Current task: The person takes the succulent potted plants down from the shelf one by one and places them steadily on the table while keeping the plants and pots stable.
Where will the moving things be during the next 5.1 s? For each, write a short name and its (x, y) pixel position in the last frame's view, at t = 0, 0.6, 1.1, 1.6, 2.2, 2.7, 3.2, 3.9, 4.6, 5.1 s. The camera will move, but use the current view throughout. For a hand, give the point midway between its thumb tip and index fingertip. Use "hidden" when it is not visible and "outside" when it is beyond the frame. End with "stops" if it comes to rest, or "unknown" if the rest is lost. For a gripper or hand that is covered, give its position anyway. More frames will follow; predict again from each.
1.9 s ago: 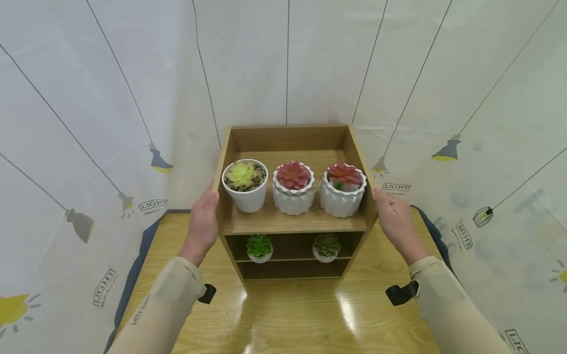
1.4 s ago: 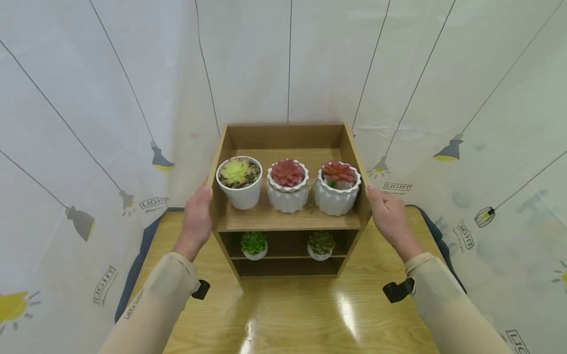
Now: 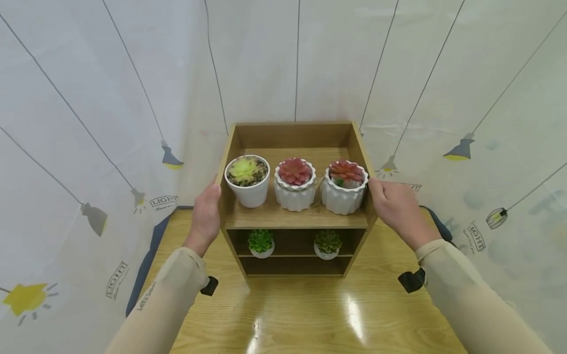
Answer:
yellow-green succulent in smooth white pot: (248, 180) (248, 180) (248, 180) (248, 180) (248, 180) (250, 180) (251, 180) (251, 185) (248, 192) (247, 196)
left hand: (223, 180) (223, 180) (223, 177) (225, 173) (246, 171) (253, 173) (254, 173) (255, 178) (254, 188) (252, 193)

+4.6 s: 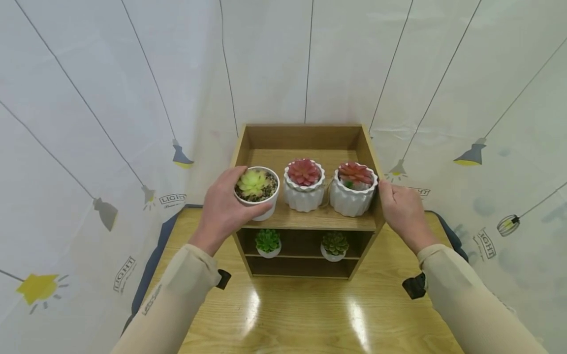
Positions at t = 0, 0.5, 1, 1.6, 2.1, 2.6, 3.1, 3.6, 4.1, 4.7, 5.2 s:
yellow-green succulent in smooth white pot: (257, 192) (256, 196) (256, 200) (259, 202) (258, 205) (250, 212) (245, 221) (242, 232) (241, 243) (242, 252) (240, 259)
left hand: (263, 187) (262, 192) (260, 195) (264, 199) (263, 203) (256, 210) (251, 220) (248, 229) (247, 240) (248, 249) (247, 255)

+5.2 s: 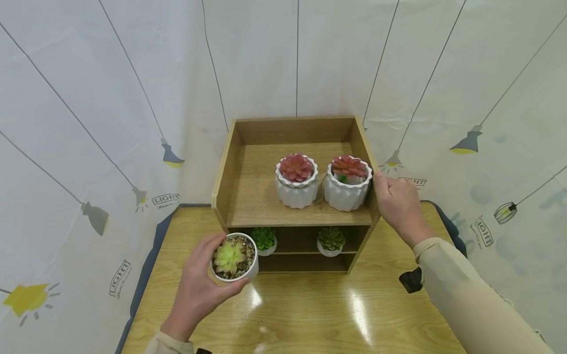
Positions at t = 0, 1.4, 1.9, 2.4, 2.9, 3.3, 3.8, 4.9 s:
yellow-green succulent in smooth white pot: (235, 259) (235, 274) (236, 275) (238, 277) (239, 279) (240, 283) stops
left hand: (241, 255) (242, 268) (244, 270) (244, 271) (244, 273) (246, 277) stops

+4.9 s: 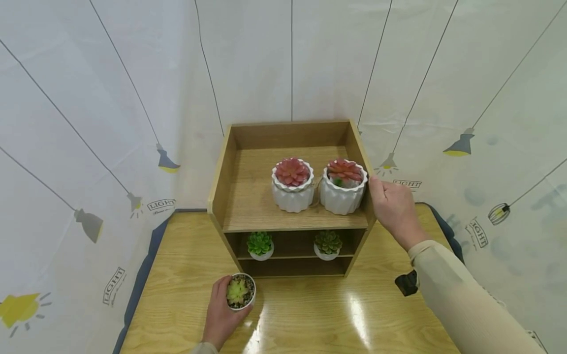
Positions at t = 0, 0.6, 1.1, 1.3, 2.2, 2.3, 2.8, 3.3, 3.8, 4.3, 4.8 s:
left hand: (245, 284) (245, 284) (242, 284) (238, 282) (241, 268) (242, 266) (252, 258) (258, 243) (266, 226) (274, 212) (280, 198)

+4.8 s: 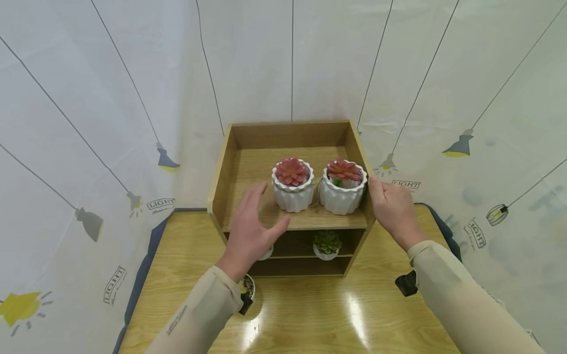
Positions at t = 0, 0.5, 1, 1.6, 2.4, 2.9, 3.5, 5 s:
pink-red succulent in ribbed white pot: (292, 184) (292, 184) (294, 184) (294, 184) (293, 186) (292, 188) (290, 193) (285, 205)
left hand: (280, 198) (287, 183) (291, 176) (298, 174) (297, 178) (296, 181) (294, 185) (290, 198)

